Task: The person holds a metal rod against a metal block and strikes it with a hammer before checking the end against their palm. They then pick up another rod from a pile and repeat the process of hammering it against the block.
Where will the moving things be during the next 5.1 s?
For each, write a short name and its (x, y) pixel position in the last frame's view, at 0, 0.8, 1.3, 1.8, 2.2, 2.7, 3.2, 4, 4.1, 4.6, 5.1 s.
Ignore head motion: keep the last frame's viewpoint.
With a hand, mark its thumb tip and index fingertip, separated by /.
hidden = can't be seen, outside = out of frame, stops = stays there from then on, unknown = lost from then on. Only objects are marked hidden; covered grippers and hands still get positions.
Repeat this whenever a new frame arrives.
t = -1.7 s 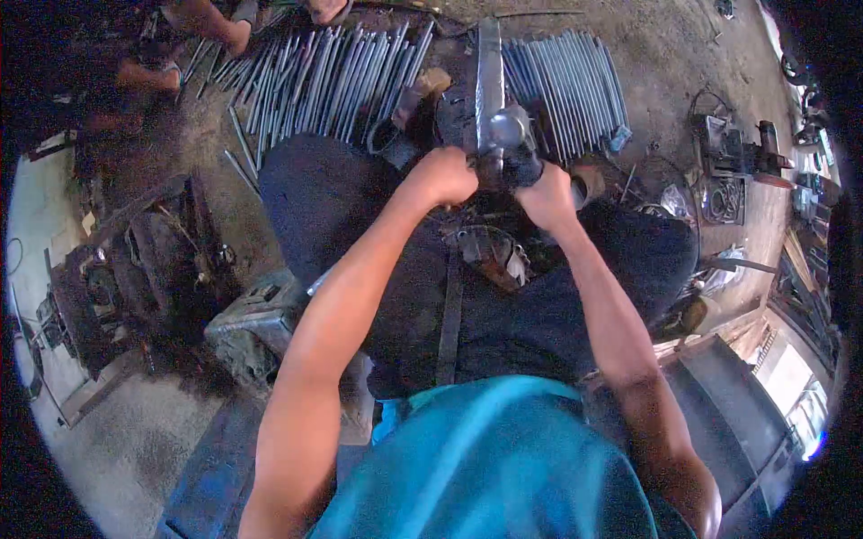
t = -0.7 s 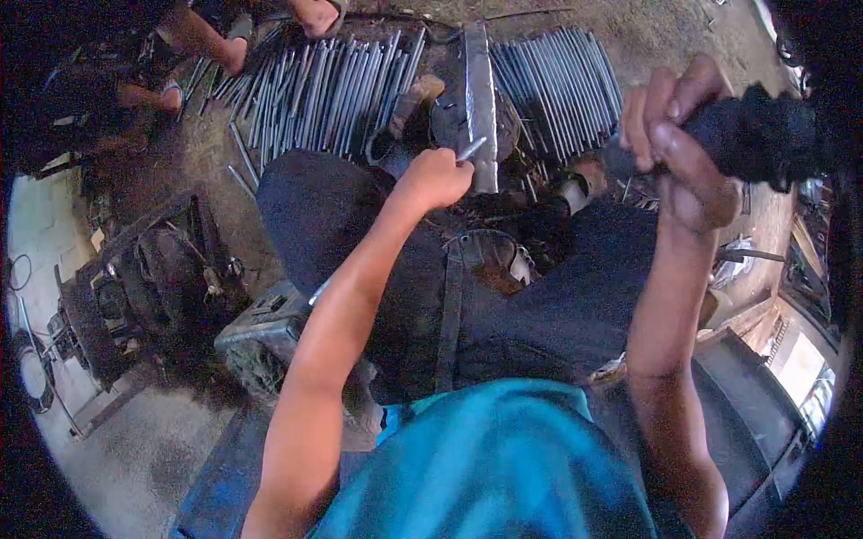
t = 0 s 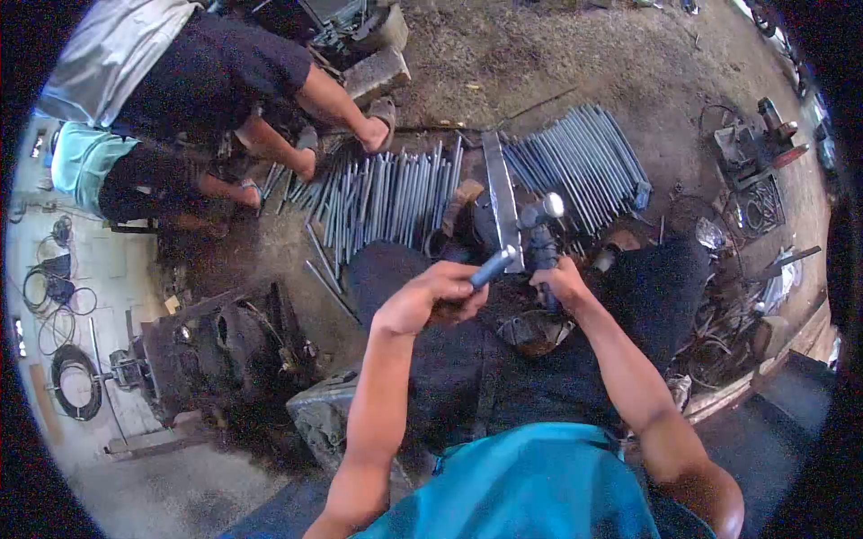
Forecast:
ball-peen hammer with black wrapped handle: (543, 240) (543, 224) (582, 195) (624, 192) (624, 192) (624, 192) hidden hidden hidden hidden hidden
gray metal rod: (465, 287) (460, 338) (503, 314) (519, 297) (570, 311) (566, 318) (551, 267) (505, 244) (505, 243) (538, 287) (517, 282)
left hand: (469, 285)/(478, 300) (451, 278)/(460, 315) (513, 273)/(518, 279) (556, 265)/(530, 263) (586, 301)/(564, 287) (587, 317)/(576, 308) (560, 206)/(567, 218) (415, 213)/(437, 209) (416, 215)/(438, 210) (443, 286)/(462, 280) (426, 324)/(436, 303)
right hand: (534, 276)/(535, 271) (545, 220)/(542, 227) (557, 219)/(565, 217) (560, 200)/(544, 196) (709, 171)/(597, 113) (704, 174)/(594, 105) (673, 145)/(597, 96) (665, 171)/(605, 132) (666, 171)/(605, 132) (744, 187)/(706, 113) (749, 197)/(720, 124)

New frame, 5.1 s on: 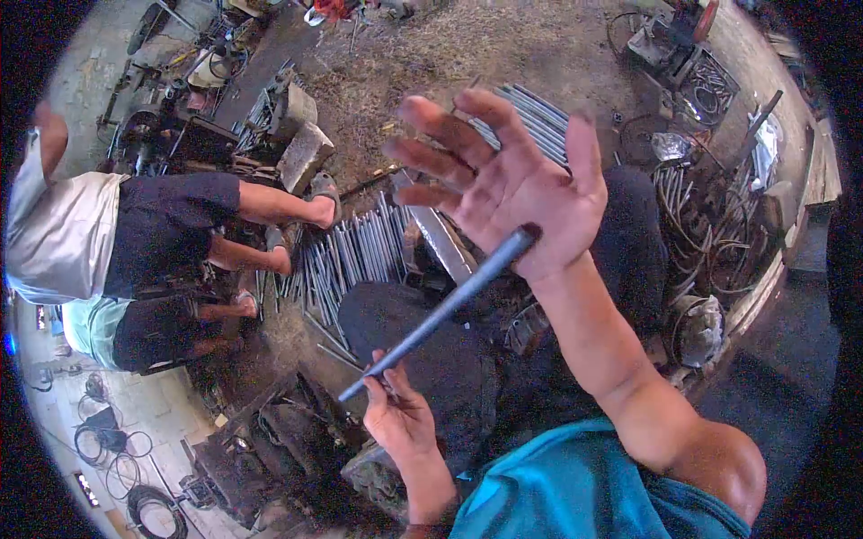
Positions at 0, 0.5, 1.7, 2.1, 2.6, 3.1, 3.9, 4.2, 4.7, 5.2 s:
gray metal rod: (438, 314) (424, 327) (426, 320) (402, 326) (384, 324) (414, 314) (456, 345) (450, 348) (334, 273) (381, 229)
left hand: (366, 381)/(372, 360) (336, 377)/(351, 372) (319, 347)/(343, 335) (282, 376)/(300, 345) (258, 377)/(276, 342) (400, 332)/(435, 314) (485, 343)/(461, 346) (481, 339)/(456, 331) (334, 245)/(350, 263) (378, 231)/(373, 233)
right hand: (591, 116)/(461, 77) (655, 142)/(480, 44) (686, 175)/(552, 59) unknown

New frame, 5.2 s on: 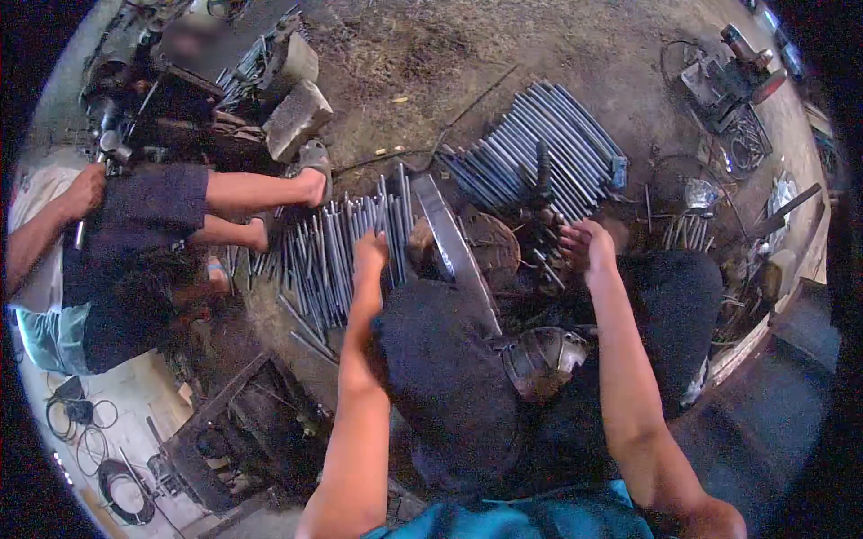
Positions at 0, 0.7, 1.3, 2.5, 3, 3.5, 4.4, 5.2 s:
gray metal rod: hidden hidden hidden (521, 168) (520, 122) (505, 49) (470, 180) (466, 185)
left hand: (380, 235)/(373, 235) (478, 183)/(479, 176) (474, 183)/(471, 180) (475, 185)/(472, 179) (479, 186)/(474, 177) (489, 114)/(456, 65) (464, 160)/(482, 174) (466, 180)/(480, 192)
right hand: (582, 221)/(573, 224) (548, 186)/(547, 172) (515, 171)/(517, 165) (515, 168)/(519, 162) (514, 119)/(514, 114) (522, 1)/outside (547, 190)/(546, 185) (548, 199)/(548, 195)

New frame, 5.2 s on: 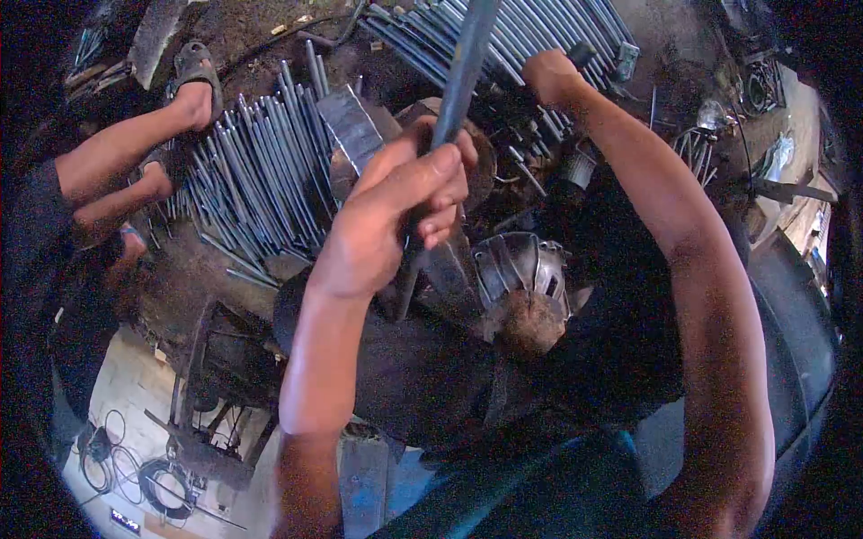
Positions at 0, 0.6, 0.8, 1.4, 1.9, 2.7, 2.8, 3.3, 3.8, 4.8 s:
ball-peen hammer with black wrapped handle: (539, 81) (577, 105) (608, 144) (549, 401) (515, 487) (480, 421) (483, 402) outside outside (507, 407)
gray metal rod: (440, 148) (418, 323) (426, 360) (449, 345) (453, 351) (458, 340) (480, 348) (455, 355) (445, 359) (453, 341)
left hand: (444, 145)/(472, 157) (401, 274)/(454, 276) (425, 316)/(446, 330) (445, 324)/(456, 321) (453, 337)/(443, 320) (486, 336)/(469, 328) (501, 334)/(485, 327) (460, 344)/(458, 338) (449, 349)/(448, 342) (451, 335)/(452, 328)
right hand: (538, 89)/(537, 82) (567, 90)/(569, 76) (602, 109)/(603, 89) (567, 277)/(582, 233) (522, 326)/(558, 289) (535, 276)/(546, 247) (551, 258)/(543, 232) (559, 495)/outside (615, 354)/(641, 342) (559, 256)/(565, 228)

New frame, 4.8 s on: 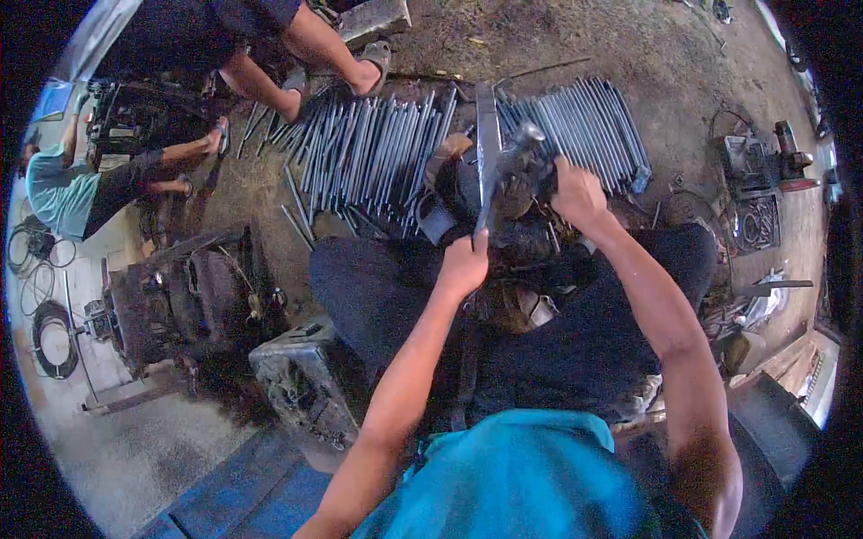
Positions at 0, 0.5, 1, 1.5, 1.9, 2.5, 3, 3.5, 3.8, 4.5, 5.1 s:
ball-peen hammer with black wrapped handle: (535, 164) (595, 58) (577, 40) (545, 130) (584, 99) (623, 30) (536, 65) (532, 157) (622, 31) (594, 51) (580, 77)
left hand: (482, 231)/(475, 252) (485, 227)/(476, 251) (481, 227)/(473, 241) (478, 229)/(472, 243) (476, 226)/(471, 246) (484, 228)/(472, 239) (481, 227)/(471, 244) (476, 228)/(472, 248) (482, 220)/(486, 242) (497, 221)/(487, 232) (505, 239)/(490, 244)
right hand: (566, 175)/(570, 150) (567, 98)/(579, 62) (585, 76)/(585, 40) (583, 145)/(576, 115) (556, 132)/(575, 112) (559, 76)/(567, 51) (545, 109)/(544, 73) (536, 190)/(549, 171) (573, 84)/(582, 72) (554, 114)/(565, 94) (573, 121)/(579, 98)

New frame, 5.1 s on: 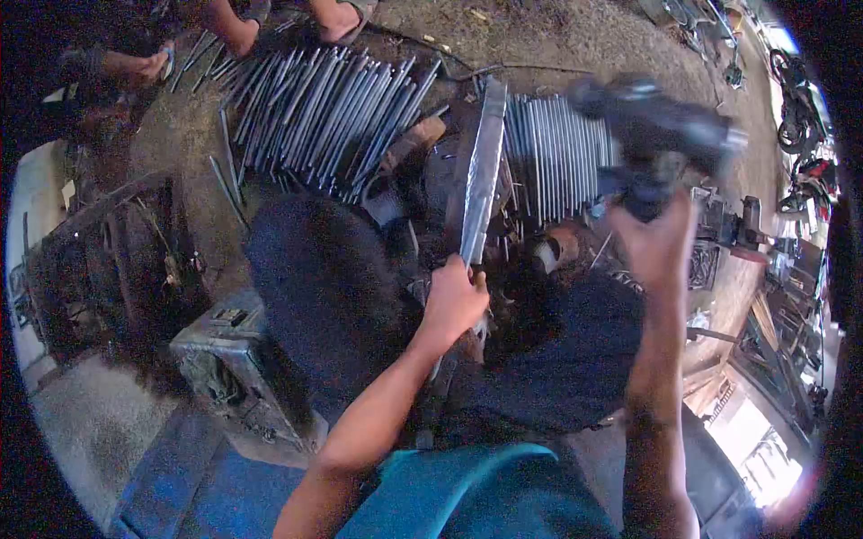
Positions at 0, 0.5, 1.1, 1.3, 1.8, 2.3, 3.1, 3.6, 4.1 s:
ball-peen hammer with black wrapped handle: (650, 164) (540, 185) (530, 206) (659, 136) (573, 214) (593, 211) (528, 205) (519, 227) (689, 239)
right hand: (620, 206)/(637, 184) (544, 223)/(559, 201) (532, 235)/(545, 214) (615, 181)/(628, 164) (539, 238)/(552, 228) (547, 237)/(562, 224) (527, 247)/(545, 228) (527, 253)/(543, 241) (599, 230)/(608, 226)

